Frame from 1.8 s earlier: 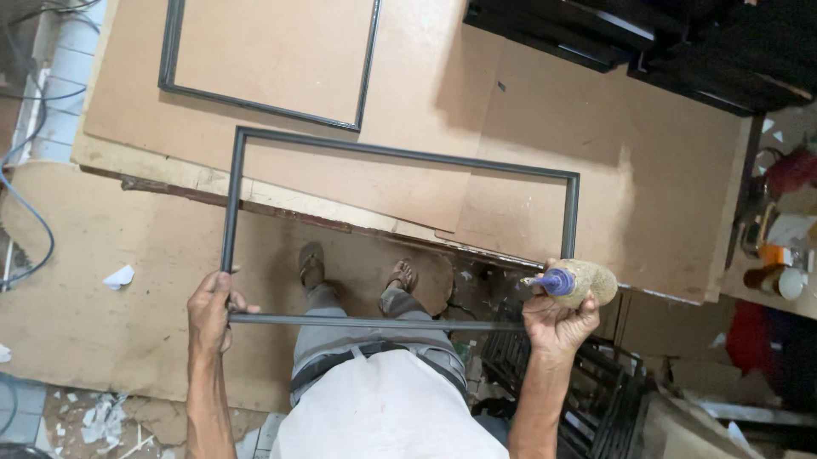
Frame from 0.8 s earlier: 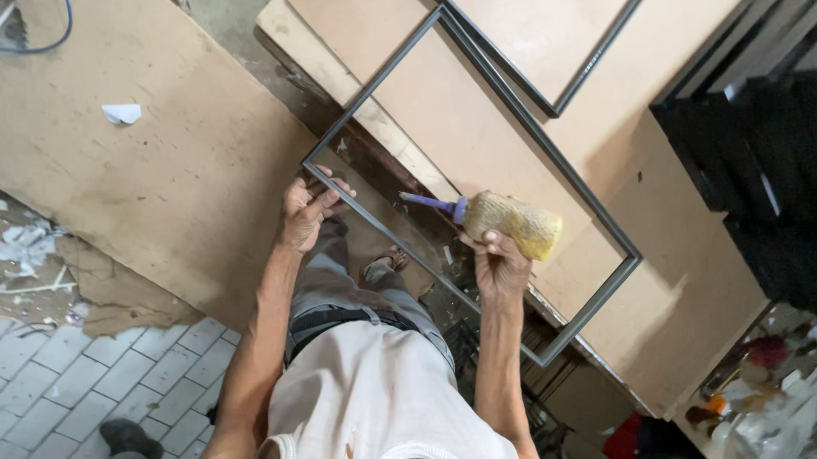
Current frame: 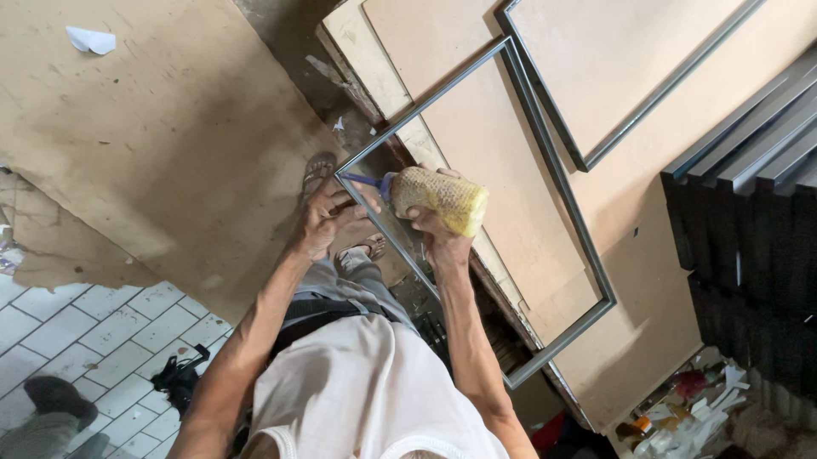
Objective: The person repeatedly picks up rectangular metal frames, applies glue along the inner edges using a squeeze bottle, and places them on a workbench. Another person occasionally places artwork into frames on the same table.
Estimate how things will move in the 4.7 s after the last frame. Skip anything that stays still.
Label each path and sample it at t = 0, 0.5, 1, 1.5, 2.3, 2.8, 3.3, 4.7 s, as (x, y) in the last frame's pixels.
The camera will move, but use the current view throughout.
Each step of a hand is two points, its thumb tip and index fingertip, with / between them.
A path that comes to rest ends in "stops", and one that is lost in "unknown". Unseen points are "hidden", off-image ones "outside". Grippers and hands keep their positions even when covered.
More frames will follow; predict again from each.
glue squeeze bottle with purple nozzle: (435, 199) (468, 189) (532, 140) (545, 116) (595, 301) (602, 330) (529, 394) (433, 203)
black rectangular metal frame: (483, 210) (484, 212) (488, 211) (492, 211) (476, 228) (463, 215) (468, 218) (488, 238)
left hand: (363, 213)/(358, 189) (361, 223)/(352, 199) (358, 223)/(352, 201) (355, 225)/(351, 200) (314, 198)/(309, 182) (301, 178)/(295, 163) (302, 179)/(290, 161) (317, 190)/(333, 182)
right hand: (413, 216)/(441, 171) (442, 200)/(474, 163) (512, 145)/(535, 123) (513, 115)/(562, 88) (576, 287)/(618, 291) (591, 317)/(629, 323) (520, 389)/(550, 382) (427, 219)/(444, 188)

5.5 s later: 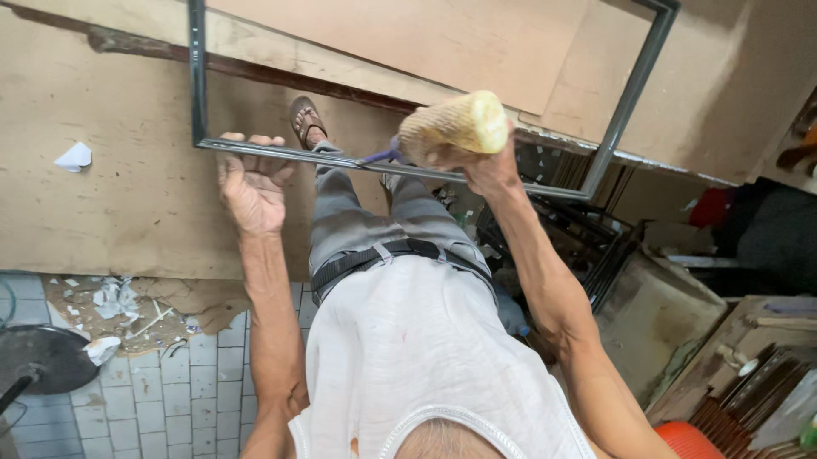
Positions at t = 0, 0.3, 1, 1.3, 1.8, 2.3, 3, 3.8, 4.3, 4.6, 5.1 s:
glue squeeze bottle with purple nozzle: (451, 130) (566, 166) (636, 159) (608, 128) (607, 131) (562, 253) (507, 384) (460, 394) (549, 356) (591, 310) (626, 214)
black rectangular metal frame: (421, 70) (393, 59) (444, 46) (304, 18) outside outside stops
black rectangular metal frame: hidden hidden hidden hidden hidden hidden hidden (557, 252) (567, 232) (590, 118) outside
left hand: (225, 154)/(235, 138) (188, 151)/(203, 136) (165, 20)/(196, 54) (16, 89)/(64, 109) (238, 77)/(259, 70) outside (561, 249)/(576, 243) (541, 234)/(537, 228) (512, 177)/(497, 175) (398, 81)/(384, 123) (249, 88)/(227, 66)
right hand: (434, 150)/(444, 108) (542, 183)/(553, 147) (631, 160)/(636, 148) (602, 132)/(609, 139) (598, 133)/(605, 132) (574, 268)/(563, 238) (508, 402)/(509, 378) (462, 410)/(461, 385) (558, 371)/(557, 344) (596, 327)/(598, 295) (635, 238)/(626, 193)

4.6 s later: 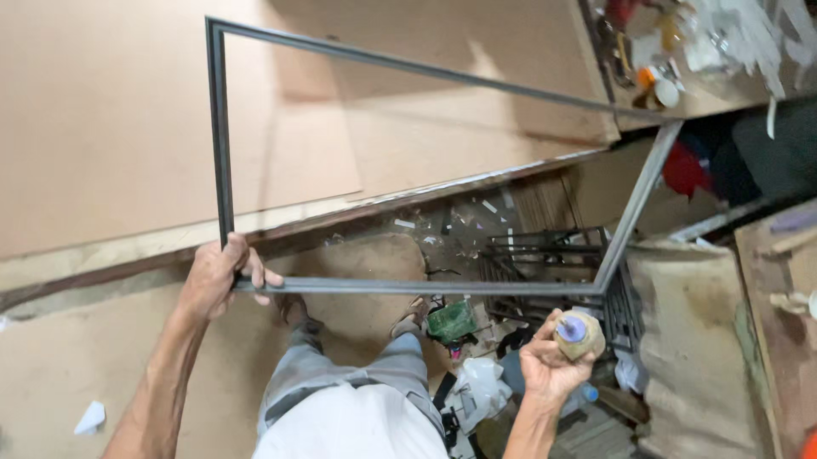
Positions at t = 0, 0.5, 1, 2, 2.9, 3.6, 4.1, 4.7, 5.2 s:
glue squeeze bottle with purple nozzle: (578, 334) (507, 229) (375, 146) (184, 221) (142, 202) (88, 72) (162, 114) (433, 82) (413, 123)
black rectangular metal frame: (421, 176) (254, 165) (258, 177) (223, 188) (220, 192) (226, 180) (243, 186) (247, 202) (248, 200)
left hand: (240, 234)/(249, 269) (127, 299)/(125, 291) (184, 253)/(188, 256) (185, 292)/(179, 282) (188, 306)/(181, 297) (187, 308)/(183, 299) (178, 311)/(171, 303) (136, 328)/(126, 326) (125, 324)/(112, 323)
right hand: (593, 351)/(577, 315) (524, 245)/(498, 212) (374, 157)/(365, 131) (195, 241)/(182, 222) (146, 226)/(127, 185) (85, 94)/(76, 63) (157, 133)/(130, 79) (409, 94)/(427, 62) (396, 143)/(407, 97)

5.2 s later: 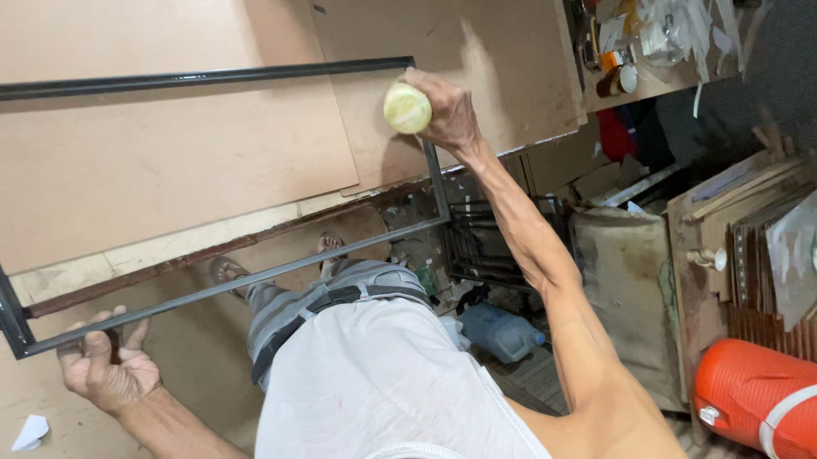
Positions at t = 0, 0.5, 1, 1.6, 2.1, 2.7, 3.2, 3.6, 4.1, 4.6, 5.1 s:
glue squeeze bottle with purple nozzle: (408, 108) (444, 235) (453, 204) (234, 220) (29, 259) (395, 189) (513, 155) (449, 165) (388, 142) (407, 160) (403, 173)
black rectangular metal frame: (223, 185) (235, 172) (240, 185) (233, 188) (238, 179) (237, 183) (236, 159) (214, 183) (62, 213) (23, 140) outside
left hand: (104, 330)/(85, 331) (97, 335)/(78, 332) (101, 337)/(89, 335) (112, 326)/(117, 309) (124, 316)/(142, 295) (44, 371)/(103, 323) outside/(49, 298) outside/(34, 296) outside/(12, 398) (117, 324)/(120, 312) (157, 313)/(147, 304)
right hand: (389, 128)/(402, 81) (441, 237)/(439, 210) (444, 216)/(446, 190) (238, 238)/(216, 204) (58, 265)/(18, 230) (389, 191)/(383, 177) (509, 164)/(513, 168) (448, 173)/(447, 161) (386, 147)/(392, 141) (406, 165)/(409, 160) (404, 178)/(404, 173)

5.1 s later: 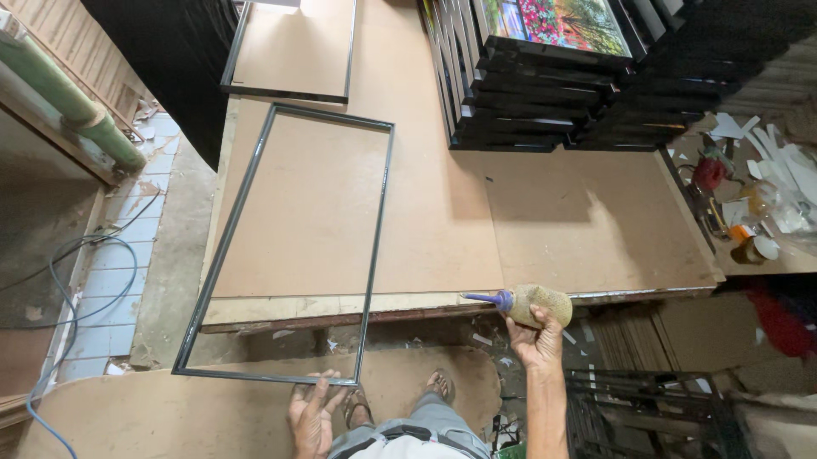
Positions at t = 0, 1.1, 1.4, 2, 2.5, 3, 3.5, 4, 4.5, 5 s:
glue squeeze bottle with purple nozzle: (536, 306) (522, 300) (519, 301) (524, 306) (522, 306) (526, 308) (529, 316) (524, 317) stops
black rectangular metal frame: (296, 240) (246, 263) (247, 257) (254, 249) (257, 246) (264, 250) (267, 251) (261, 254) (257, 247) (258, 255)
left hand: (323, 383)/(317, 375) (333, 340)/(337, 345) (332, 341)/(334, 345) (331, 347)/(334, 343) (332, 349)/(335, 345) (333, 351)/(330, 339) (333, 354)/(328, 346) (331, 363)/(327, 355) (334, 365)/(326, 357) (335, 370)/(327, 361)
right hand: (537, 309)/(537, 307) (524, 298)/(521, 293) (519, 299)/(515, 295) (526, 308)/(523, 304) (522, 306)/(524, 304) (525, 309)/(521, 299) (528, 317)/(526, 311) (524, 321)/(526, 318) stops

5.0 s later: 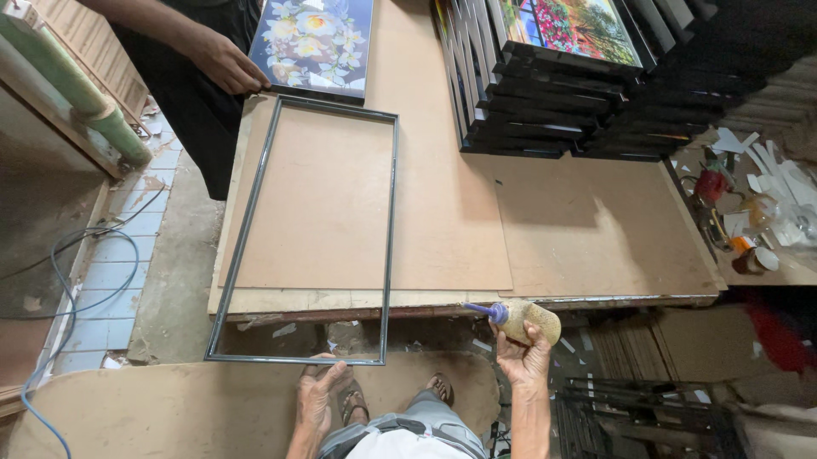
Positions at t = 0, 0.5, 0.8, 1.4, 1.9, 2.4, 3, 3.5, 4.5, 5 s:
glue squeeze bottle with purple nozzle: (527, 323) (524, 321) (520, 315) (513, 307) (542, 302) (543, 286) (530, 285) (522, 282) (592, 455) outside
black rectangular metal frame: (314, 229) (312, 235) (311, 238) (349, 250) (506, 195) (604, 129) (640, 70) (640, 70) hidden hidden
left hand: (343, 367)/(334, 358) (342, 363)/(335, 355) (341, 361)/(331, 351) (339, 349)/(328, 344) (337, 347)/(323, 340) (352, 281)/(348, 292) (363, 297)/(351, 287) (373, 306)/(355, 289) (454, 379)/(457, 358) outside/(571, 450)
right hand: (528, 327)/(529, 322) (525, 322)/(524, 317) (518, 318)/(519, 313) (517, 306)/(508, 298) (545, 305)/(538, 298) (545, 286)/(536, 278) (533, 281)/(515, 272) (526, 278)/(509, 272) outside/(588, 447) outside

